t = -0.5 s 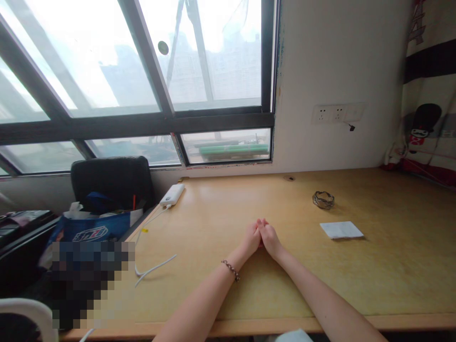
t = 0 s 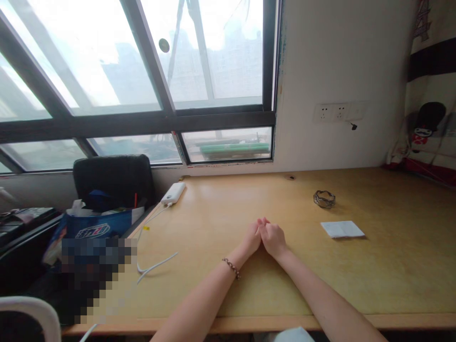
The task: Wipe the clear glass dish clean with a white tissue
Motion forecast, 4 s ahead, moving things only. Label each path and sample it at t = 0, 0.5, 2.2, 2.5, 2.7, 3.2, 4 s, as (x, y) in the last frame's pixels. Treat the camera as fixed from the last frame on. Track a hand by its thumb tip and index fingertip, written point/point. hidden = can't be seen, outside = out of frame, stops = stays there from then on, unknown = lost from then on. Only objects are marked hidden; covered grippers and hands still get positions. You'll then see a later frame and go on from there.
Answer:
clear glass dish: (324, 199) (324, 199) (329, 196) (326, 196) (310, 193) (227, 196) (214, 199)
white tissue: (343, 229) (343, 229) (275, 227) (274, 227) (270, 234) (268, 236) (265, 235)
left hand: (265, 220)/(272, 229) (265, 221)/(266, 227) (339, 208)/(338, 199) (326, 206)/(329, 203) (311, 200)/(313, 196) (229, 201)/(230, 196) (216, 203)/(217, 198)
right hand: (259, 221)/(261, 238) (270, 214)/(268, 217) (259, 247)/(260, 240) (258, 250)/(258, 239) (259, 250)/(255, 238) (259, 254)/(255, 236) (259, 254)/(256, 236)

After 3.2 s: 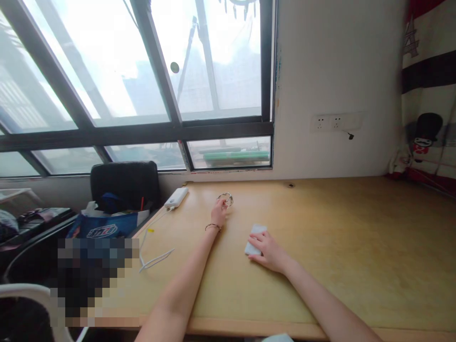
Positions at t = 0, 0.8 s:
clear glass dish: (225, 201) (213, 205)
left hand: (226, 207)/(228, 202) (214, 209)/(216, 204)

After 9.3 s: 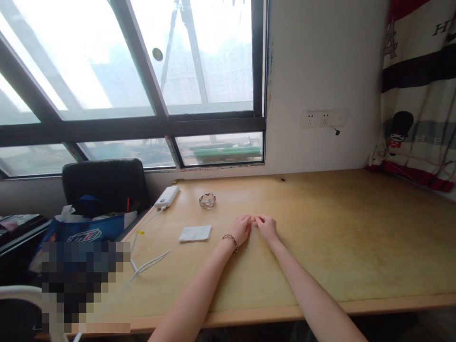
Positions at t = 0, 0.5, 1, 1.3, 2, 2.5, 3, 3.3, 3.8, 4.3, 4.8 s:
clear glass dish: (207, 200) (207, 200) (207, 200) (207, 200) (207, 200) (207, 200) (208, 204) (242, 203) (252, 205) (260, 212) (255, 214)
white tissue: (195, 234) (219, 220) (256, 225) (253, 226) (253, 215) (261, 213) (257, 215) (257, 210) (259, 213) (263, 219) (261, 219)
left hand: (252, 223)/(254, 216) (240, 218)/(235, 210) (247, 223)/(245, 219) (251, 223)/(248, 223) (249, 215)/(247, 210) (226, 207)/(223, 200) (214, 207)/(213, 203) (243, 214)/(245, 210) (251, 219)/(257, 215) (259, 224)/(254, 205) (259, 225)/(248, 204)
right hand: (258, 218)/(254, 219) (264, 212)/(261, 214) (262, 222)/(259, 216) (253, 219)/(252, 216) (262, 214)/(263, 210) (265, 214)/(264, 213) (265, 211)/(262, 211) (269, 205)/(259, 202) (260, 210)/(260, 207) (264, 214)/(262, 219) (263, 215)/(263, 221)

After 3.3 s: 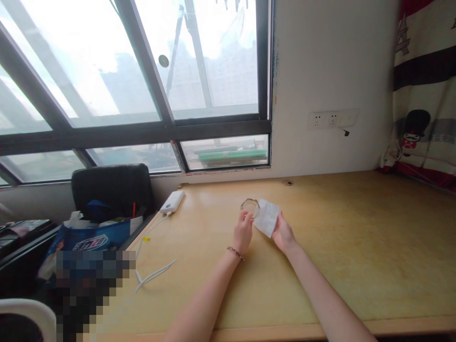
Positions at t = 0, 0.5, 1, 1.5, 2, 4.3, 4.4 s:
clear glass dish: (249, 209) (260, 211) (269, 219) (264, 221) (260, 226) (247, 219) (248, 219)
white tissue: (266, 218) (269, 220) (273, 226) (271, 227) (265, 235) (258, 221) (260, 221)
left hand: (251, 220)/(253, 216) (260, 226)/(266, 222) (269, 231)/(262, 211) (269, 234)/(257, 210) (250, 215)/(258, 213) (239, 214)/(249, 219) (241, 214)/(250, 219)
right hand: (278, 211)/(268, 208) (269, 217)/(269, 213) (273, 221)/(271, 226) (272, 222)/(272, 228) (264, 225)/(265, 232) unknown

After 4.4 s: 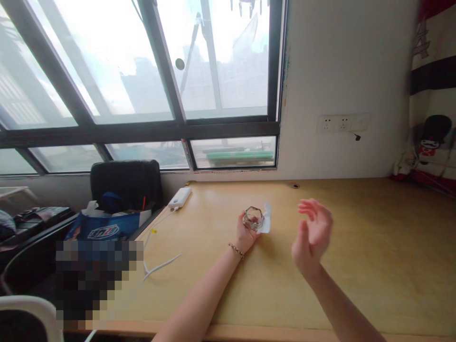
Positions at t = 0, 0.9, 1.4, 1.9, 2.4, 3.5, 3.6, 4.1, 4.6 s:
clear glass dish: (253, 218) (264, 226) (267, 220) (263, 236) (266, 222) (270, 221) (270, 222) (270, 228) (267, 222)
white tissue: (264, 220) (271, 230) (272, 229) (268, 230) (271, 228) stops
left hand: (246, 213)/(255, 218) (257, 216)/(272, 226) (265, 221)/(266, 219) (262, 221)/(266, 229) (261, 220)/(264, 219) (273, 232)/(270, 223) (274, 233)/(272, 225) (274, 233)/(269, 228) (273, 232)/(268, 220)

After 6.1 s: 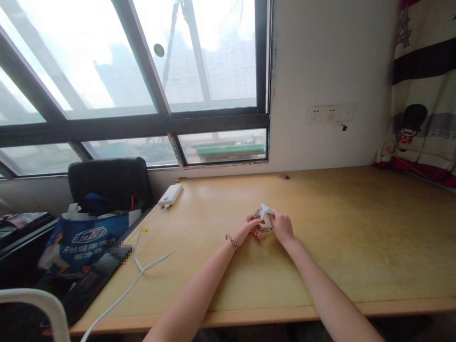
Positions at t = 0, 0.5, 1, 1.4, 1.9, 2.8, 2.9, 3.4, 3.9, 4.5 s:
clear glass dish: (263, 221) (252, 211) (253, 211) (257, 213) (256, 212) (253, 212) (254, 212) (259, 213) (260, 212) (251, 214)
white tissue: (266, 215) (271, 212) (264, 210) (266, 214) (274, 202) (264, 209) (267, 209) (263, 212) (259, 215) (255, 213)
left hand: (262, 220)/(265, 219) (251, 213)/(255, 213) (253, 215)/(255, 213) (257, 218)/(256, 211) (256, 217)/(255, 213) (255, 215)/(255, 212) (255, 215)/(255, 212) (255, 214)/(258, 213) (253, 210)/(263, 215) (242, 205)/(256, 209)
right hand: (269, 213)/(269, 215) (271, 211)/(271, 221) (270, 218)/(260, 212) (266, 223)/(258, 210) (277, 215)/(277, 195) (265, 215)/(266, 200) (262, 216)/(260, 207) (258, 219)/(254, 217) (256, 220)/(258, 218) (255, 221)/(253, 220)

